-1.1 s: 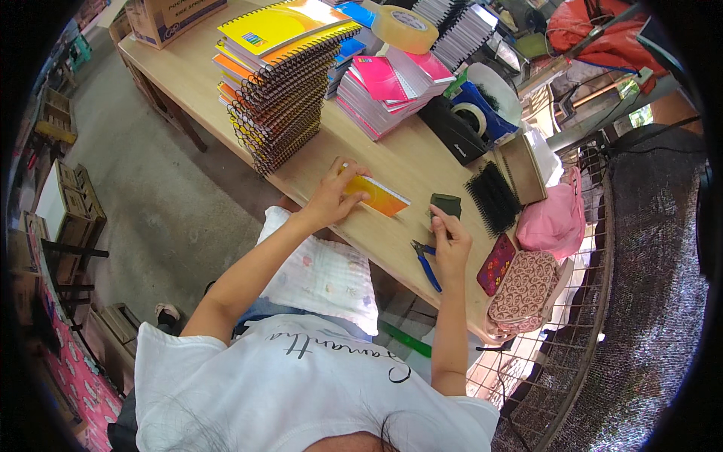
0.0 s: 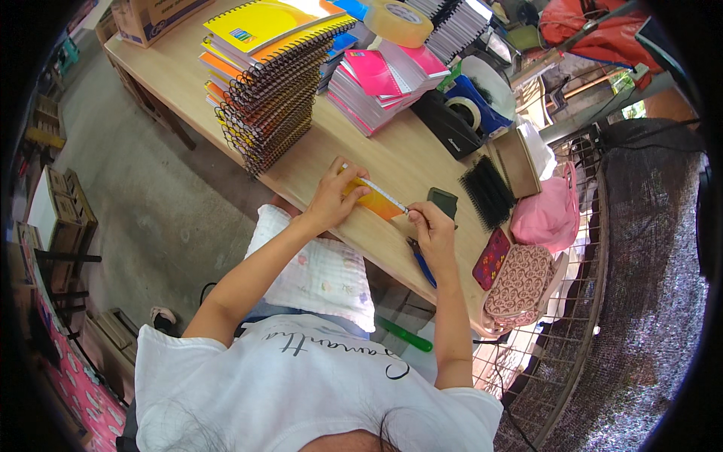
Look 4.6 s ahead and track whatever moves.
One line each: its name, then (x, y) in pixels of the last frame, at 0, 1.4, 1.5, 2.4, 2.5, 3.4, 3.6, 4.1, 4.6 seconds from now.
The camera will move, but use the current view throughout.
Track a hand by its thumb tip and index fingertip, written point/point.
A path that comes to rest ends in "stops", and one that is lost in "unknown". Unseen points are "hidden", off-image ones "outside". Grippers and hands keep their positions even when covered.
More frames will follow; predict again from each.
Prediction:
small yellow-orange spiral notebook: (376, 199) (385, 218) (386, 217) (377, 217) (378, 216) (385, 225) (381, 222) (373, 227) (336, 231)
dark green rubber pad: (443, 203) (404, 214) (404, 209) (423, 224) (423, 224) (423, 224) (423, 224) (423, 224) hidden
blue-handled pliers: (421, 259) (421, 259) (421, 259) (421, 259) (422, 258) (448, 226) (430, 215) (407, 207) hidden
left hand: (367, 190)/(364, 178) (386, 218)/(377, 187) (385, 217)/(377, 187) (366, 197)/(359, 142) (366, 197)/(355, 139) (378, 198)/(358, 128) (377, 196)/(355, 124) (373, 195)/(351, 122) (344, 191)/(365, 112)
right hand: (412, 214)/(411, 206) (416, 209)/(406, 209) (419, 207)/(407, 207) (428, 243)/(446, 219) (424, 263)/(443, 241) (443, 228)/(455, 198) (432, 215)/(432, 186) (413, 220)/(417, 200) (386, 192)/(387, 142)

